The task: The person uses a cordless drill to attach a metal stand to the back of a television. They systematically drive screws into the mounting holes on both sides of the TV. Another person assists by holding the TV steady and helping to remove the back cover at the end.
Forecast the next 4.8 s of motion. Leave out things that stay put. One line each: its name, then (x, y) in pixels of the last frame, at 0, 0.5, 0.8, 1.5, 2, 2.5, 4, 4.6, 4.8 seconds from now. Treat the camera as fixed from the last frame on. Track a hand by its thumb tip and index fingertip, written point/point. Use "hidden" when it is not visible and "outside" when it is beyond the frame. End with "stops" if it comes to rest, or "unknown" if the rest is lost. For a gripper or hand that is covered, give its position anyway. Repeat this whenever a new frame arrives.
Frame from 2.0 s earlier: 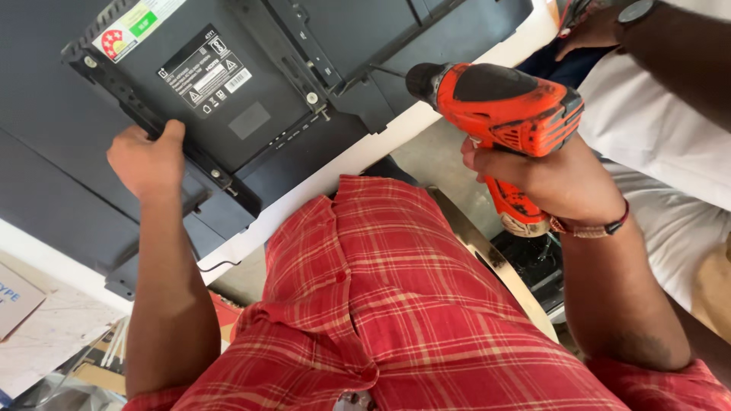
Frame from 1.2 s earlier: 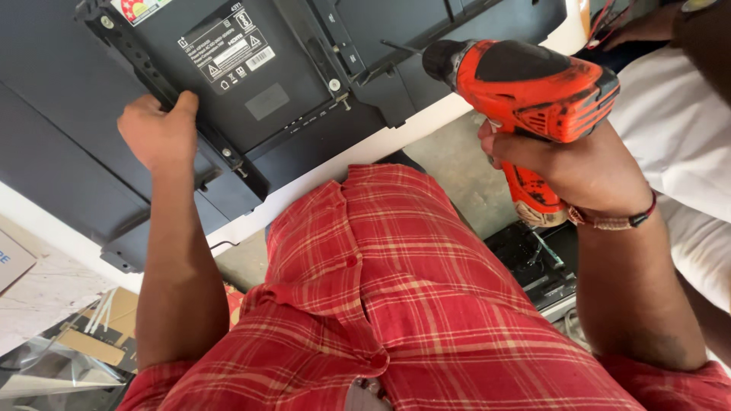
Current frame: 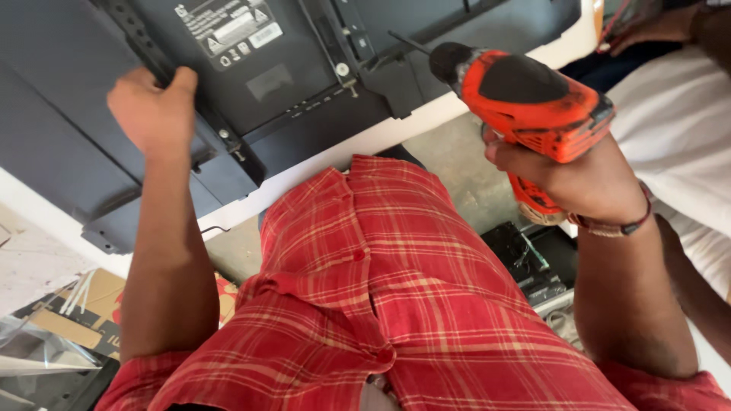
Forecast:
orange and black cordless drill: (528, 105) (483, 105) (454, 113) (418, 126) (426, 135) (461, 131) (377, 139) (351, 127) (346, 126)
left hand: (182, 78)/(167, 93) (180, 79)/(164, 103) (179, 82)/(164, 108) (220, 137)/(201, 158) (224, 150)/(211, 169) (234, 147)/(222, 165) (291, 127)/(296, 138) (315, 88)/(332, 89) (315, 85)/(332, 89)
right hand: (490, 157)/(490, 115) (455, 161)/(449, 120) (429, 173)/(421, 129) (399, 188)/(391, 146) (408, 199)/(398, 154) (436, 192)/(426, 159) (357, 194)/(351, 164) (334, 181)/(329, 161) (328, 184)/(324, 165)

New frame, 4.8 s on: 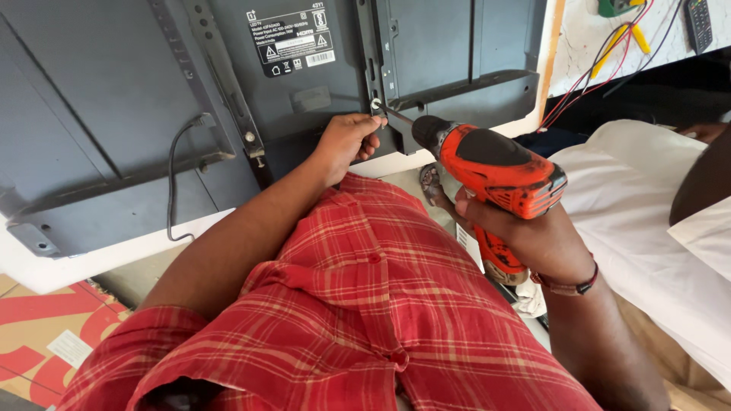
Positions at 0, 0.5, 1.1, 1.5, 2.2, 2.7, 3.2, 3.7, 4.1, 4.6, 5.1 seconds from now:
orange and black cordless drill: (497, 169) (489, 177) (511, 161) (496, 167) (498, 168) (495, 170) (492, 172) (498, 177) (494, 179) (490, 178) (488, 179)
right hand: (464, 208)/(462, 193) (458, 212)/(458, 177) (477, 195)/(474, 177) (465, 208)/(462, 192) (462, 208)/(461, 184) (463, 213)/(458, 188) (461, 216)/(456, 196) (459, 219)/(458, 187) (460, 221)/(457, 202) (457, 221)/(453, 199) (454, 222)/(450, 197)

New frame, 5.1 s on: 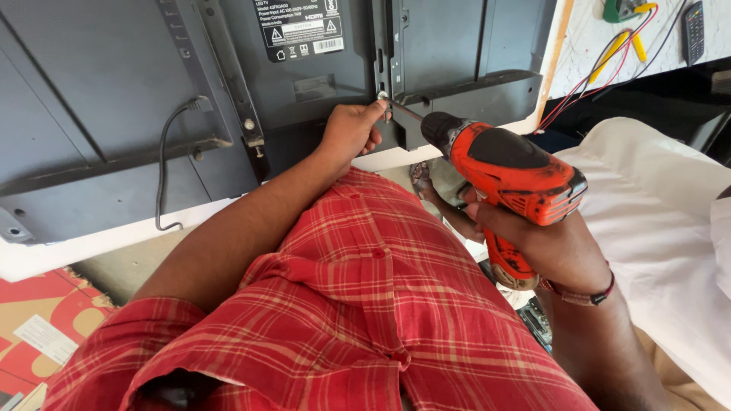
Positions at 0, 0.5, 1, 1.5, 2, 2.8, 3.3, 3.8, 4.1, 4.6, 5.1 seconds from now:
orange and black cordless drill: (514, 170) (504, 173) (497, 169) (483, 165) (488, 178) (480, 170) (479, 162) (479, 168) (488, 167) (507, 162) (513, 161)
left hand: (383, 101)/(388, 123) (384, 100)/(390, 123) (382, 103)/(387, 124) (378, 105)/(382, 125) (376, 107)/(381, 125) (367, 110)/(373, 129) (366, 109)/(372, 128) (368, 109)/(374, 127) (369, 109)/(374, 125) (369, 107)/(375, 124) (373, 104)/(379, 122)
right hand: (477, 213)/(474, 187) (473, 214)/(473, 171) (484, 210)/(472, 164) (479, 201)/(462, 150) (461, 220)/(460, 176) (450, 216)/(446, 185) (437, 206)/(437, 175) (446, 215)/(443, 193) (453, 212)/(451, 179) (472, 209)/(471, 174) (478, 211)/(475, 175)

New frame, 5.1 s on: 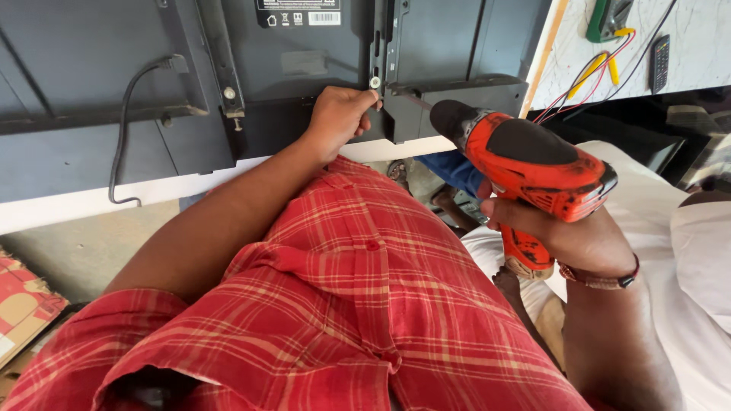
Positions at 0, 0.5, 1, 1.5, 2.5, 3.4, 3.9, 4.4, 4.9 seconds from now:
orange and black cordless drill: (532, 162) (572, 132) outside outside (558, 81) (544, 87) (472, 145) (412, 171) (366, 164)
left hand: (375, 92)/(378, 112) (382, 91)/(385, 110) (386, 87)/(390, 107) (384, 61)/(366, 79) (368, 20)/(356, 32) outside outside outside (246, 126)/(239, 126)
right hand: (491, 210)/(491, 173) (516, 184)/(519, 144) (567, 69)/(581, 20) (581, 4)/outside (497, 127)/(501, 84) (485, 139)/(488, 103) (435, 201)/(432, 163) (396, 228)/(385, 187) (353, 222)/(349, 184)

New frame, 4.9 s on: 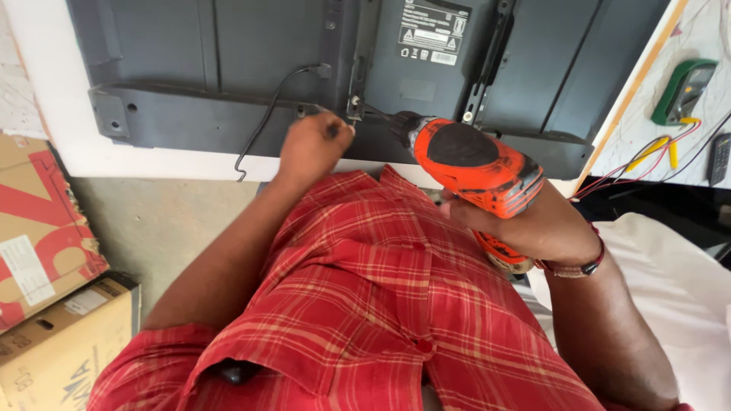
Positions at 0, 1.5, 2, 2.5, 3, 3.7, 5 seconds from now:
orange and black cordless drill: (471, 166) (433, 168) (436, 171) (429, 176) (436, 177) (444, 180) (444, 177)
left hand: (351, 127)/(343, 127) (356, 120)/(353, 131) (355, 121)/(354, 129) (356, 125)/(354, 131) (352, 120)/(345, 128) (347, 110)/(349, 98) (352, 109)/(350, 100)
right hand: (447, 212)/(449, 181) (413, 208)/(408, 158) (415, 210)/(413, 155) (409, 225)/(404, 167) (413, 222)/(413, 171) (423, 227)/(423, 193) (422, 223)/(420, 187)

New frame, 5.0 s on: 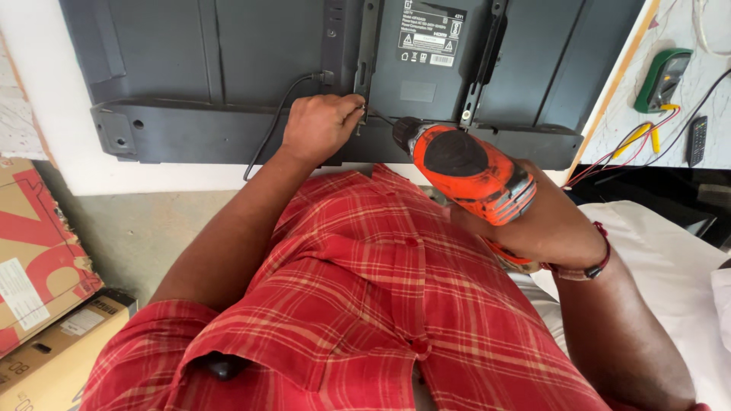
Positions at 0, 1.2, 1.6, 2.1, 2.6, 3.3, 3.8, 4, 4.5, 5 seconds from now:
orange and black cordless drill: (468, 171) (508, 194) (502, 198) (493, 200) stops
small silver screw: (362, 105) (328, 111) (326, 119) (291, 80) (296, 75) hidden hidden hidden hidden hidden
left hand: (362, 110)/(359, 102) (327, 99)/(323, 104) (323, 110)/(320, 111) (289, 77)/(282, 74) (294, 75)/(285, 71) (287, 78)/(282, 81) (298, 93)/(275, 82) (286, 92)/(268, 80) (277, 91)/(267, 76) (281, 80)/(265, 76)
right hand: (450, 217)/(444, 182) (481, 239)/(477, 200) (475, 238)/(471, 202) (465, 238)/(465, 206) (467, 241)/(466, 208) (464, 239)/(463, 212) stops

